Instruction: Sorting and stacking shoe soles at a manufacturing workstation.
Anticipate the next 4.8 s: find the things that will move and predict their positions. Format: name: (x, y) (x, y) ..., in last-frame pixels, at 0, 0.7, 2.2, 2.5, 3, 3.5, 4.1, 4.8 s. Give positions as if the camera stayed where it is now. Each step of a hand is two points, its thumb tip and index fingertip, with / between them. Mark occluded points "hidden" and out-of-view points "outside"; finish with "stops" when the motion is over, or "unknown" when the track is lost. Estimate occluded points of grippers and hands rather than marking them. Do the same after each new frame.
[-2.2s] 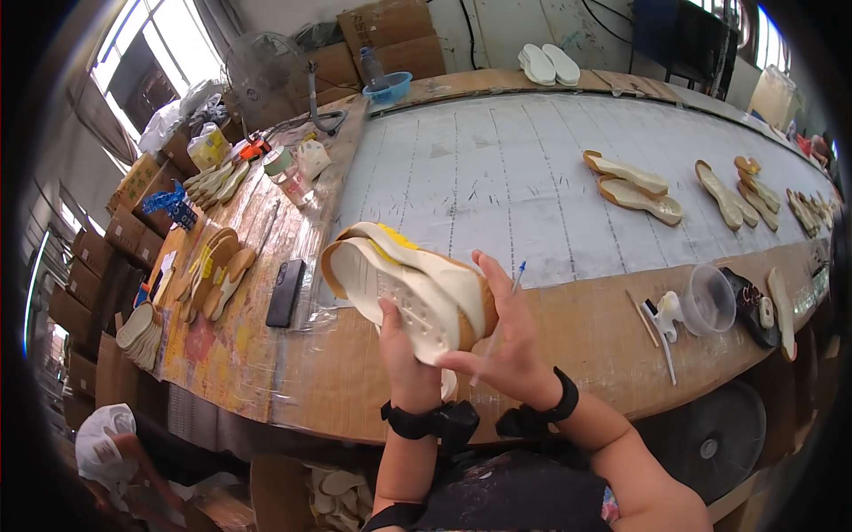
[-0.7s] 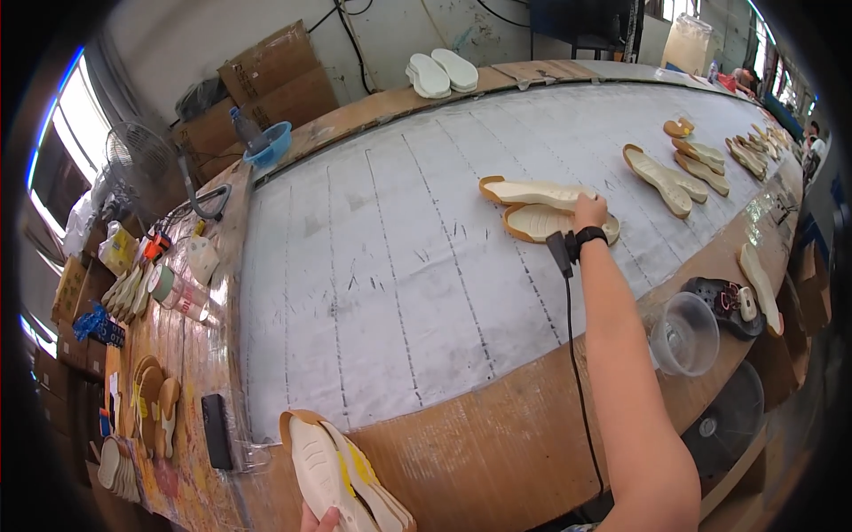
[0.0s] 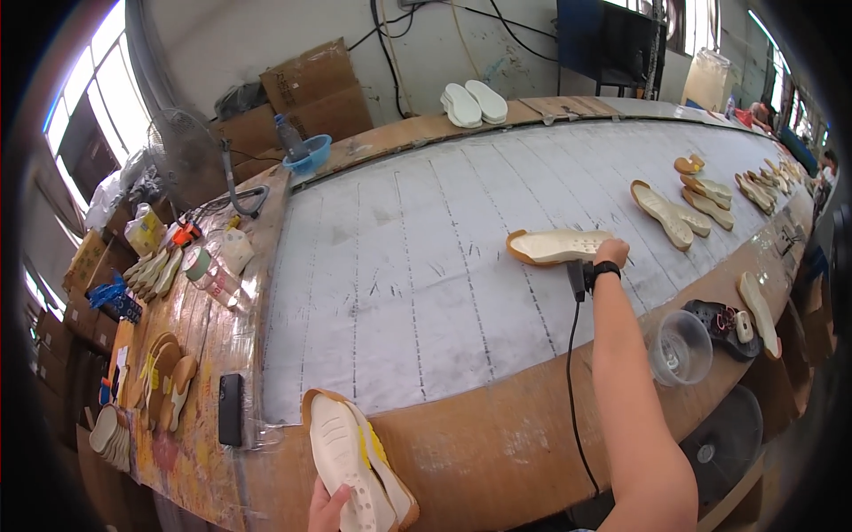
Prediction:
pair of cream and tan soles with yellow accents: (354, 463) (321, 493) (321, 493) (321, 493) (321, 493) (343, 485) (328, 527) (342, 521)
pair of cream and tan soles with yellow accents: (559, 246) (534, 252) outside outside outside (296, 518) outside outside
pair of cream and tan soles with yellow accents: (402, 495) (402, 495) (402, 495) (402, 495) (402, 495) (377, 461) (374, 482) (384, 422)
thin blue-tipped pen: hidden (602, 369) outside (459, 528) (479, 460) (398, 476) hidden hidden
left hand: (343, 487)/(343, 469) (325, 505)/(291, 479) (268, 509)/(279, 445) (279, 513)/(287, 450) (262, 451)/(295, 434) (296, 477)/(315, 469) (306, 520)/(327, 504) outside/(351, 496)
right hand: (613, 239)/(614, 243) (570, 250)/(570, 253) outside/(392, 504) outside/(408, 512) (440, 456)/(429, 413) (371, 478)/(376, 437) (366, 506)/(354, 473) (466, 454)/(406, 441)

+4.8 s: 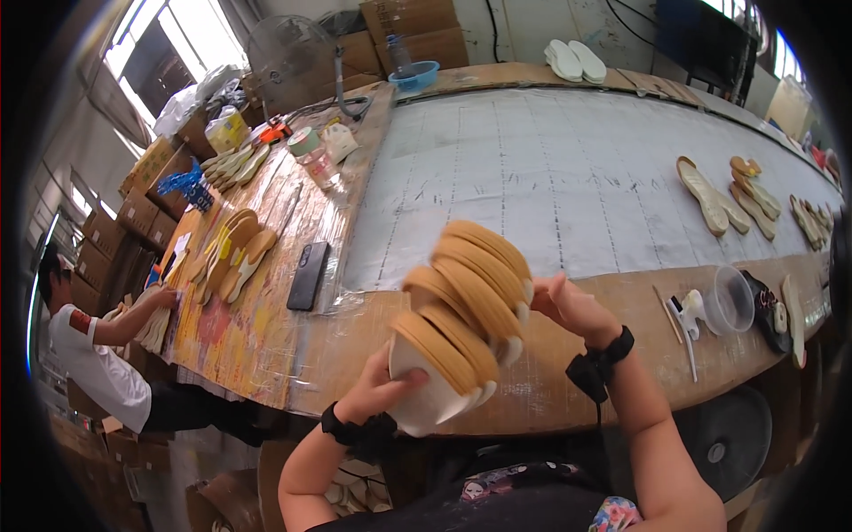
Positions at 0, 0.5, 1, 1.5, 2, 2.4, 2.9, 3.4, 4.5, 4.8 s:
pair of cream and tan soles with yellow accents: (459, 303) (506, 362) (506, 381) (503, 362) (506, 314) (516, 296) (492, 291) (431, 326) (238, 255) (221, 243)
pair of cream and tan soles with yellow accents: (437, 356) (480, 397) (483, 418) (474, 392) (483, 401) (501, 378) (458, 362) (385, 394) (225, 298) (217, 266)
pair of cream and tan soles with yellow accents: (486, 263) (535, 328) (535, 334) (537, 331) (541, 255) (545, 239) (528, 240) (460, 280) (215, 227) (210, 221)
left hand: (424, 379)/(428, 341) (462, 410)/(505, 387) (460, 419)/(501, 398) (470, 390)/(486, 366) (452, 346)/(482, 328) (451, 327)/(492, 321) (494, 400)/(465, 376) (464, 413)/(442, 382) (219, 292)/(228, 269) (219, 251)/(236, 250)
right hand: (559, 282)/(498, 286) (592, 353)/(555, 327) (571, 341)/(548, 328) (560, 366)/(544, 355) (544, 354)/(522, 306) (540, 348)/(523, 303) (531, 339)/(520, 304) (478, 339)/(469, 301) (312, 328)/(265, 269) (398, 306)/(375, 255)

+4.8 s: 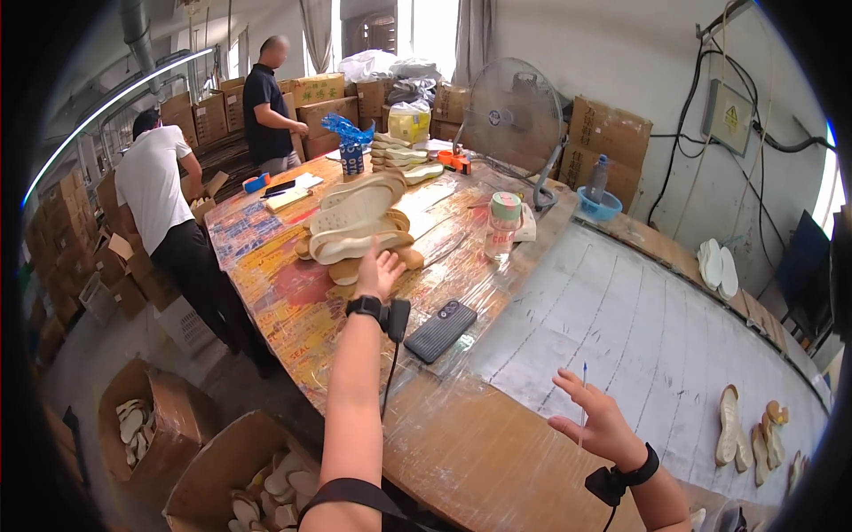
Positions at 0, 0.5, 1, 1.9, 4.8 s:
pair of cream and tan soles with yellow accents: (357, 246) (315, 330) (310, 334) (437, 329) (437, 329)
thin blue-tipped pen: (583, 406) (588, 446) (585, 451) (580, 458) (599, 463)
left hand: (374, 238)/(381, 246) (390, 329)/(387, 329) (348, 358)/(340, 349) (528, 420)/(531, 416) (536, 432)/(541, 427)
right hand: (553, 423)/(562, 377) (565, 440)/(563, 425) (593, 439)/(590, 432) (575, 442)/(573, 432) (590, 451)/(589, 442)

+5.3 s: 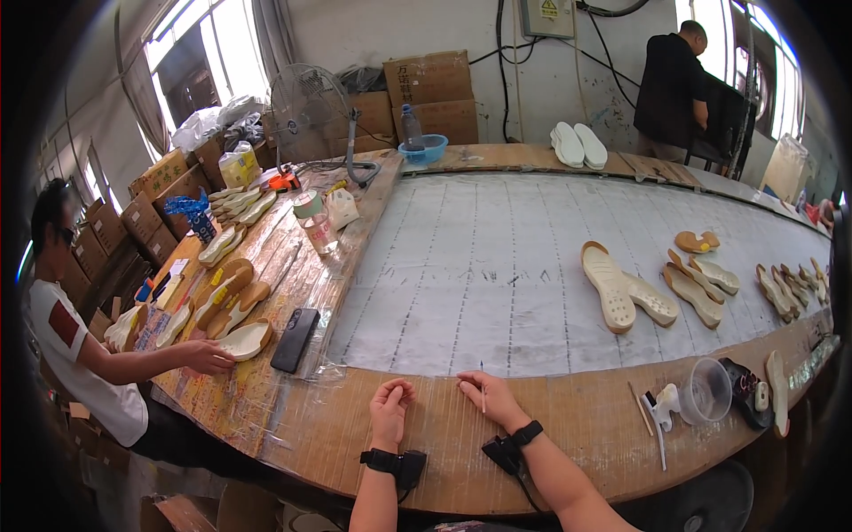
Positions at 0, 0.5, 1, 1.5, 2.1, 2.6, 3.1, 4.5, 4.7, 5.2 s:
pair of cream and tan soles: (616, 286) (616, 286) (616, 286) (605, 288) (631, 284) (636, 293) (532, 321) (481, 453) (477, 453) (488, 429)
right hand: (463, 385)/(461, 376) (467, 387)/(464, 377) (494, 366)/(485, 364) (616, 315)/(627, 314) (672, 300)/(673, 299) (650, 304)/(652, 308) (570, 342)/(553, 338) (565, 460)/(565, 426) (572, 455)/(564, 425) (543, 447)/(511, 445)

